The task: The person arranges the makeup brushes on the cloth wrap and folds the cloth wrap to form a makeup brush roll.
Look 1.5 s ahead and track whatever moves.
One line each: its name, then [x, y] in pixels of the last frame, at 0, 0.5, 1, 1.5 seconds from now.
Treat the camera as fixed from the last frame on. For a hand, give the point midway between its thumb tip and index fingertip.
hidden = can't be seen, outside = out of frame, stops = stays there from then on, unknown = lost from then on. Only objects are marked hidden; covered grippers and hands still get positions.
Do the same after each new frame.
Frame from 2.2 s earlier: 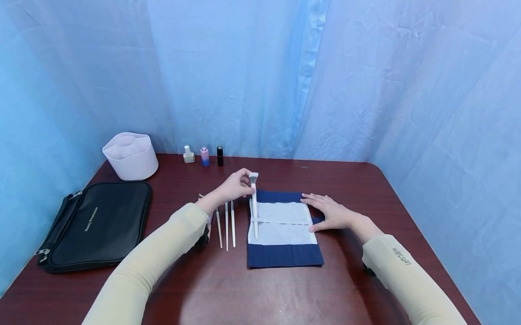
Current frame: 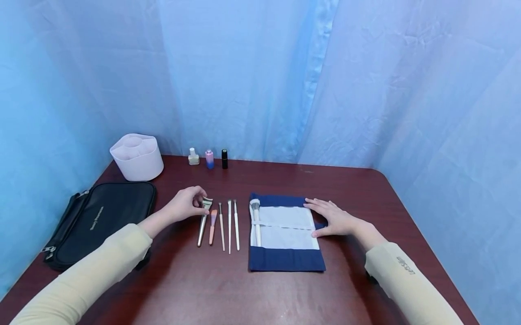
wide angled gold and cream brush: [204, 222] [202, 223] [198, 224] [205, 204]
left hand: [213, 203] [213, 205] [211, 204] [217, 185]

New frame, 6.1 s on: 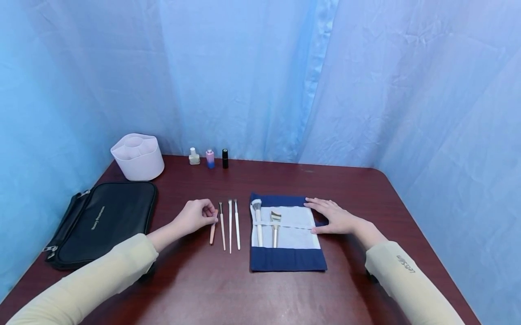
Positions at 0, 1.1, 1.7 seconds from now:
short pink brush with orange bristles: [213, 227] [206, 212] [230, 194]
left hand: [221, 215] [219, 205] [242, 184]

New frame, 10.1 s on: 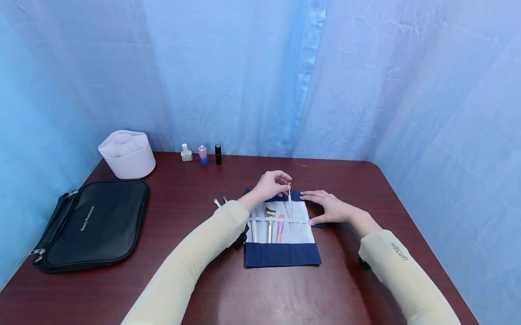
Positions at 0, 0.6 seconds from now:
thin cream brush with gold ferrule and dark tip: [290, 208] [291, 226]
left hand: [294, 183] [295, 206]

